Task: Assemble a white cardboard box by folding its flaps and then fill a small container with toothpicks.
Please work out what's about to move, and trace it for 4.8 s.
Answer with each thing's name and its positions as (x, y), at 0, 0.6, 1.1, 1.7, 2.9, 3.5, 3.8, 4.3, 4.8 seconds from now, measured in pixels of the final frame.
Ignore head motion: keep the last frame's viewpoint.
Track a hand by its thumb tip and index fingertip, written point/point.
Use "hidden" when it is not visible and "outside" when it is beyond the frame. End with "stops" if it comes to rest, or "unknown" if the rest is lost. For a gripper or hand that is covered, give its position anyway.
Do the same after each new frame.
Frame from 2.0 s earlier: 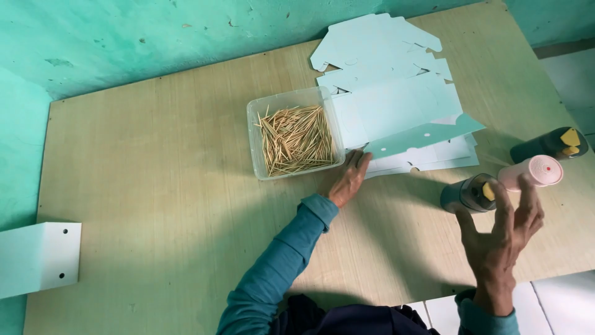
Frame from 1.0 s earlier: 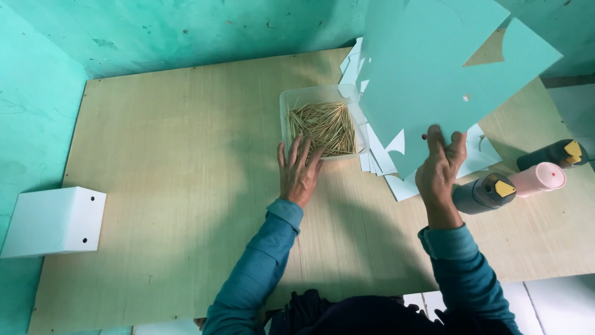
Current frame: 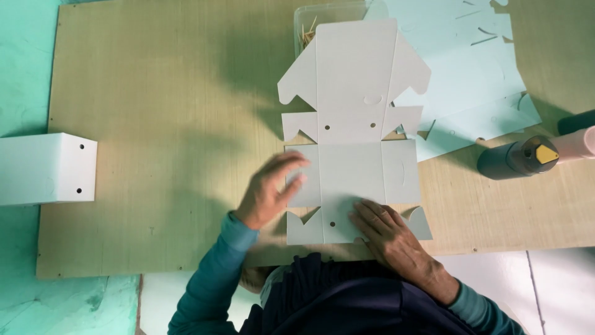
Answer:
white die-cut cardboard box blank: (353, 135) (349, 147) stops
left hand: (303, 178)/(307, 164) (343, 237)/(338, 234) (355, 267)/(346, 232) (384, 228)/(372, 181) (387, 231)/(376, 171) (378, 234)/(360, 199) (354, 199)/(359, 168) (365, 219)/(360, 168) (363, 238)/(370, 174)
right hand: (363, 233)/(351, 213) (365, 240)/(360, 228) (410, 198)/(411, 175) (421, 173)/(428, 152) (422, 164)/(413, 132) (374, 204)/(370, 183) (367, 204)/(373, 175) (374, 231)/(374, 202) (429, 229)/(431, 210)

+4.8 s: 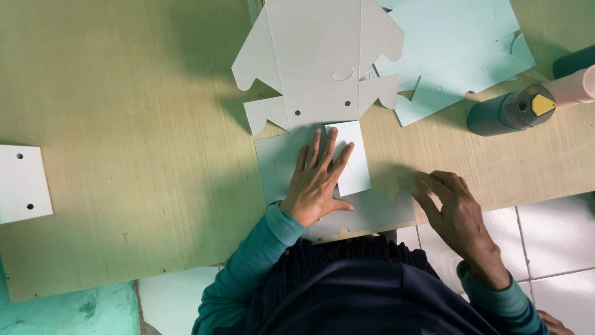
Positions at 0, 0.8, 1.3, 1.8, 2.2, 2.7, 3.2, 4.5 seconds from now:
white die-cut cardboard box blank: (324, 116) (328, 116) (327, 116) (321, 118) (311, 121) (311, 123) (313, 125) (316, 126)
left hand: (351, 212)/(351, 145) (356, 208)/(353, 146) (340, 202)/(352, 148) (336, 211)/(347, 154) (311, 177)/(295, 136) (280, 175)/(245, 149) (266, 174)/(235, 141) (299, 172)/(298, 150)
right hand: (417, 195)/(419, 175) (420, 206)/(423, 175) (370, 246)/(360, 220) (367, 246)/(360, 226) (371, 176)/(366, 159) (310, 175)/(302, 160) (317, 178)/(301, 157) (331, 160)/(314, 155)

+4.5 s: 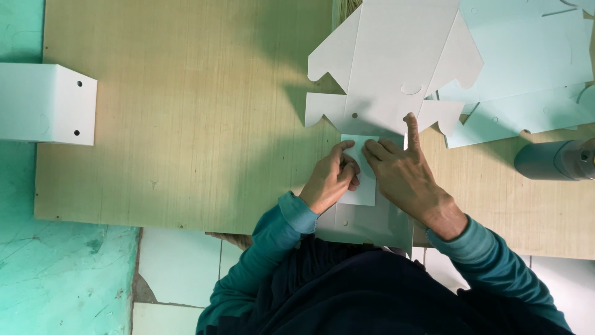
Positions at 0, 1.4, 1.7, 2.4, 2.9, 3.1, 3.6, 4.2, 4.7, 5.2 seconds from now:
white die-cut cardboard box blank: (379, 125) (375, 120) (375, 121) (381, 119) (390, 120) (390, 125) (383, 135) (349, 147) (348, 153) (343, 151)
left hand: (349, 166)/(351, 144) (330, 213)/(332, 194) (352, 219)/(338, 197) (344, 200)/(340, 183) (343, 101)/(330, 83) (340, 111)/(330, 94) (328, 133)/(318, 130) (298, 170)/(284, 163) (343, 146)/(341, 123) (338, 146)/(339, 122)
right hand: (385, 161)/(368, 153) (334, 195)/(359, 138) (342, 193)/(362, 140) (359, 188)/(373, 142) (460, 116)/(481, 92) (454, 110)/(472, 94) (436, 110)/(453, 95) (374, 92)/(374, 89) (346, 91)/(353, 86) (355, 125)/(336, 100)

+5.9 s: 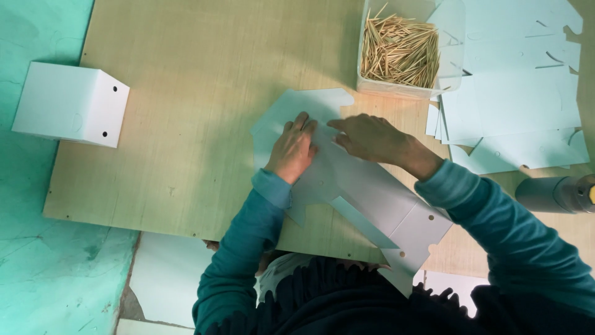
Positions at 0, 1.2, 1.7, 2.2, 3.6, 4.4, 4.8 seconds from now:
white die-cut cardboard box blank: (351, 177) (346, 167) (343, 172) (343, 166) (361, 189) (355, 191) (352, 188)
left hand: (315, 146)/(313, 124) (319, 139)/(301, 101) (292, 126)/(285, 99) (297, 105)/(297, 88) (336, 258)/(328, 216) (332, 219)/(324, 192) (318, 218)/(314, 202)
right hand: (336, 138)/(333, 123) (326, 92)/(322, 87) (301, 140)/(303, 108) (302, 134)/(306, 111) (349, 248)/(338, 234) (342, 205)/(337, 168) (334, 220)/(325, 203)

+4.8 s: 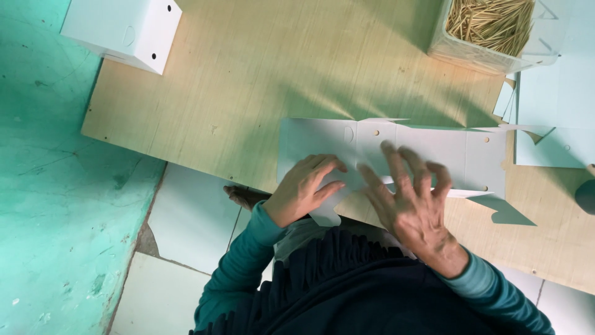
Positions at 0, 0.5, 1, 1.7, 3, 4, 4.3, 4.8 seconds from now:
white die-cut cardboard box blank: (390, 158) (388, 155) (388, 158) (389, 164) (384, 107) (358, 105) (328, 112) (389, 128)
left hand: (346, 185)/(345, 167) (309, 212)/(319, 185) (311, 192)/(313, 178) (314, 180)/(308, 163) (327, 43)/outside (358, 151)/(360, 130) (298, 159)/(306, 146) (342, 160)/(353, 155)
right hand: (364, 188)/(361, 167) (334, 214)/(323, 194) (335, 188)/(327, 167) (342, 178)/(335, 178) (415, 94)/(428, 109) (370, 200)/(352, 177) (354, 212)/(338, 188) (388, 185)/(392, 150)

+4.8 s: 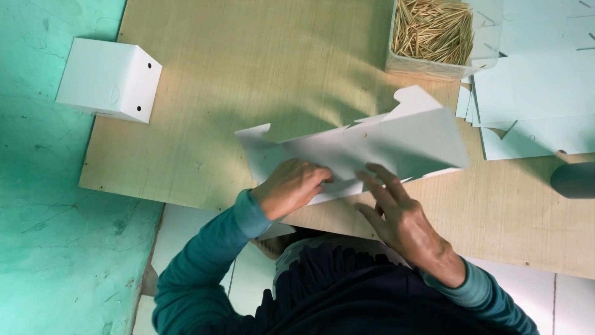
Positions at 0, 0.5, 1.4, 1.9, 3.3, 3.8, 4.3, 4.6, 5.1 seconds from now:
white die-cut cardboard box blank: (358, 154) (367, 147) (366, 139) (366, 138) (374, 134) (373, 136) (372, 135) (369, 137) (364, 138)
left hand: (320, 188)/(329, 182) (269, 215)/(287, 189) (316, 175)/(304, 180) (330, 177)/(315, 180) (331, 167)/(327, 162) (333, 171)/(322, 177) (337, 174)/(339, 160) (321, 181)/(315, 177) (283, 211)/(277, 201)
right hand: (362, 208)/(359, 175) (368, 170)/(368, 159) (353, 171)/(367, 162) (351, 177)/(364, 170) (348, 180)/(350, 164) (358, 160)/(358, 154) (351, 171)/(355, 159) (349, 171)/(354, 159) (346, 171)/(350, 157)

